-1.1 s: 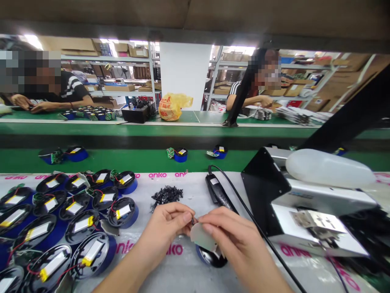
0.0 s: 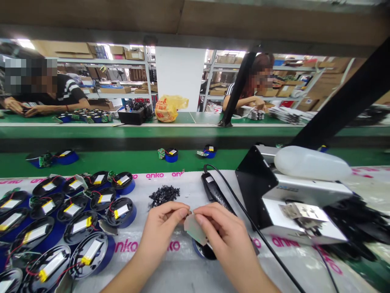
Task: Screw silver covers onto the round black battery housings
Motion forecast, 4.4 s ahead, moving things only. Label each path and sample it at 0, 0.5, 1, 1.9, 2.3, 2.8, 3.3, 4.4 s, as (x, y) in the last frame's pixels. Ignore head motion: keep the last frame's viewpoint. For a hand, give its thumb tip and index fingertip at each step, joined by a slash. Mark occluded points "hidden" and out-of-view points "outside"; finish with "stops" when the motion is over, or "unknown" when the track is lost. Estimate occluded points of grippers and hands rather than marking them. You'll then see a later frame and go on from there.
silver-backed round circuit board: (196, 228) (201, 233) (197, 225) (215, 239) (218, 249) (221, 242) (204, 242) (206, 244)
left hand: (189, 209)/(191, 212) (196, 222)/(199, 220) (191, 210)/(188, 213) (217, 275)/(217, 232) (208, 222)/(209, 228) (210, 230)/(208, 233) (205, 239)/(207, 230) (206, 238)/(205, 228)
right hand: (199, 214)/(191, 219) (201, 215)/(194, 222) (197, 233)/(186, 215) (220, 249)/(207, 227) (226, 266)/(207, 242) (220, 256)/(208, 233) (207, 249)/(198, 237) (208, 248)/(200, 234)

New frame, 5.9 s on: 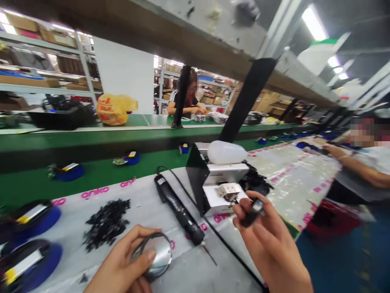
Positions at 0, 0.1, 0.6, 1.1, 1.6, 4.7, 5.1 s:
round black and blue battery housing: (154, 256) (148, 259) (148, 262) (146, 262) (137, 268) (151, 266) (152, 263)
glossy round black cover: (252, 212) (221, 230) (182, 257) (160, 261) (146, 263) (156, 264) (157, 262)
left hand: (160, 243)/(154, 240) (161, 246)/(153, 241) (158, 254)/(148, 246) (153, 258)/(161, 235) outside/(156, 254) (160, 253)/(164, 251) (165, 249)/(165, 238)
right hand: (247, 220)/(243, 195) (215, 243)/(220, 205) (173, 283)/(178, 235) (157, 278)/(149, 236) (149, 285)/(140, 243) unknown

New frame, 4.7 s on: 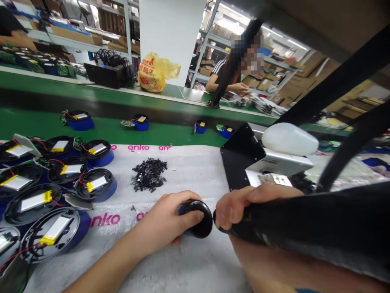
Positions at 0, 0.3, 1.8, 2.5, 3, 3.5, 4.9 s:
glossy round black cover: (199, 219) (195, 218) (204, 225) (207, 223) (205, 220) (209, 225) hidden
left hand: (204, 212)/(205, 212) (208, 211)/(200, 203) (215, 255)/(216, 215) (216, 250)/(216, 207) (208, 247)/(204, 197) (210, 249)/(210, 205) unknown

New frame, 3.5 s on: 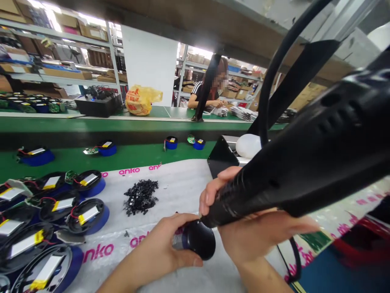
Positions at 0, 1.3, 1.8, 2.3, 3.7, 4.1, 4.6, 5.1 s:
round black and blue battery housing: (194, 239) hidden hidden outside stops
round black and blue battery housing: (38, 155) (38, 155) (38, 155) (13, 158) (170, 218) (175, 226) (178, 228) (178, 228)
silver-backed round circuit board: hidden hidden hidden hidden (154, 209) (162, 210) (166, 210) (168, 218)
black electric screwdriver: (299, 163) hidden (180, 173) (180, 176) (198, 192) stops

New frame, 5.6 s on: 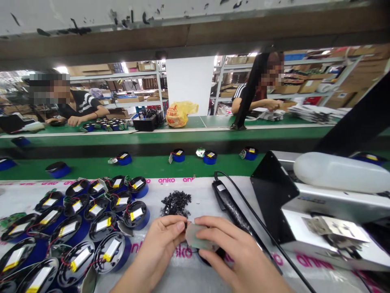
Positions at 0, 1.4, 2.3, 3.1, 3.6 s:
round black and blue battery housing: (210, 255) (210, 255) (205, 251) (199, 251) (200, 250)
silver-backed round circuit board: (198, 236) (199, 234) (219, 255) (212, 253) (206, 252)
left hand: (187, 223)/(186, 219) (185, 225)/(187, 206) (207, 249)/(209, 230) (212, 245)/(213, 235) (195, 258)/(208, 227)
right hand: (206, 247)/(194, 240) (206, 241)/(190, 216) (228, 274)/(211, 239) (221, 265)/(199, 242) (213, 263)/(199, 256)

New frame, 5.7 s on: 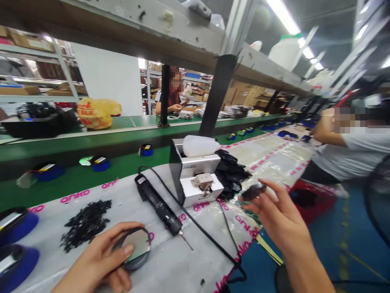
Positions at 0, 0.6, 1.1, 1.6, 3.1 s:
glossy round black cover: (253, 192) (159, 247) (146, 249) (148, 244) (136, 249)
left hand: (145, 242)/(143, 228) (141, 246)/(141, 234) (138, 246)/(142, 235) (138, 247)/(140, 234) (124, 271)/(141, 229)
right hand: (263, 194)/(258, 185) (156, 263)/(155, 230) (151, 258)/(139, 227) (149, 258)/(141, 230) (142, 260)/(132, 234)

